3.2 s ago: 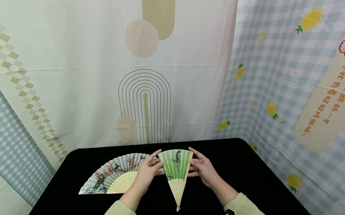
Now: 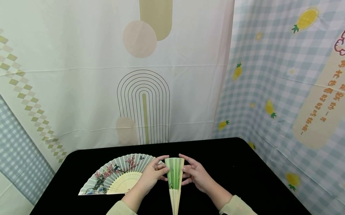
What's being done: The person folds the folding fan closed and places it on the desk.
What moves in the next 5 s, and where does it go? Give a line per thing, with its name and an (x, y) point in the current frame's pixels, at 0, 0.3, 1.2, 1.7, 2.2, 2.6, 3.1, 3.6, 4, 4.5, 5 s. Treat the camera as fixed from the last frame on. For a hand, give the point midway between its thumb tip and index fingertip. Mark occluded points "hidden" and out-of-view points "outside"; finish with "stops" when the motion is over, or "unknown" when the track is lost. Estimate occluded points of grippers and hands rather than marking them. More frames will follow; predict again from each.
green folding fan: (175, 184) (175, 184) (175, 185) (174, 185) (173, 183) (172, 181) stops
left hand: (171, 162) (171, 162) (171, 161) (172, 162) (169, 160) (167, 158) (164, 156) stops
right hand: (182, 160) (182, 161) (181, 161) (180, 162) (178, 166) (176, 169) (175, 174) stops

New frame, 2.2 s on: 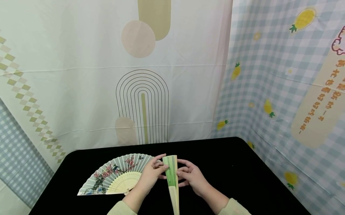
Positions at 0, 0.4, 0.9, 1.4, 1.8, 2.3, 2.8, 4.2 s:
left hand: (168, 159) (166, 157) (164, 156) stops
right hand: (177, 166) (175, 169) (174, 173) (174, 175) stops

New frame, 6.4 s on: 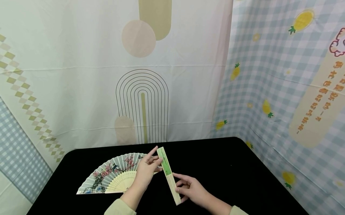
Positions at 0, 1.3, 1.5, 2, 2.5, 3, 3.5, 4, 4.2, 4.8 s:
green folding fan: (169, 175) (182, 175) (183, 176) (185, 178) stops
left hand: (161, 152) (174, 154) (175, 156) (177, 160) (178, 162) stops
right hand: (174, 181) (187, 180) (188, 180) (190, 182) stops

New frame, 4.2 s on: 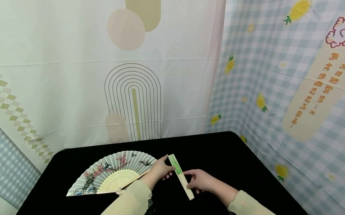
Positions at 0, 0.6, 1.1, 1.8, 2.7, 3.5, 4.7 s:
left hand: (173, 160) (173, 160) (173, 161) (172, 161) (169, 163) (161, 166) (143, 167)
right hand: (185, 180) (186, 180) (186, 180) (187, 180) (187, 173) (184, 168) (172, 164)

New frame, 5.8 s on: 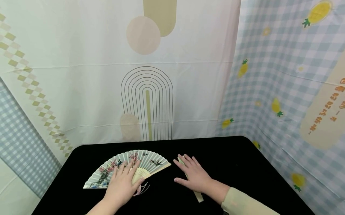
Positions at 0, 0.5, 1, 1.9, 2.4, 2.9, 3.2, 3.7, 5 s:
left hand: (143, 169) (136, 171) (125, 171) (109, 174) (102, 177) (99, 178) unknown
right hand: (176, 169) (174, 169) (172, 166) (169, 161) (168, 161) (165, 162) (165, 162) (165, 162) (162, 152)

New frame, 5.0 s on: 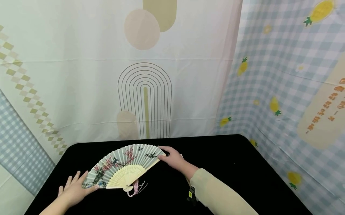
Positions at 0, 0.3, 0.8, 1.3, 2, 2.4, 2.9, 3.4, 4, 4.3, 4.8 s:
gray floral folding fan with tassel: (125, 165) (124, 165) (125, 166) (125, 165) (125, 165) (125, 165) (125, 165) (126, 165) (129, 163) (131, 161) (139, 159)
left hand: (94, 178) (95, 178) (95, 178) (94, 179) (94, 179) (94, 179) (94, 179) (95, 176) (97, 173) (99, 169) (105, 165)
right hand: (159, 151) (159, 150) (160, 150) (160, 150) (161, 150) (161, 151) (162, 151) (163, 151) (166, 150) (169, 150) (177, 148)

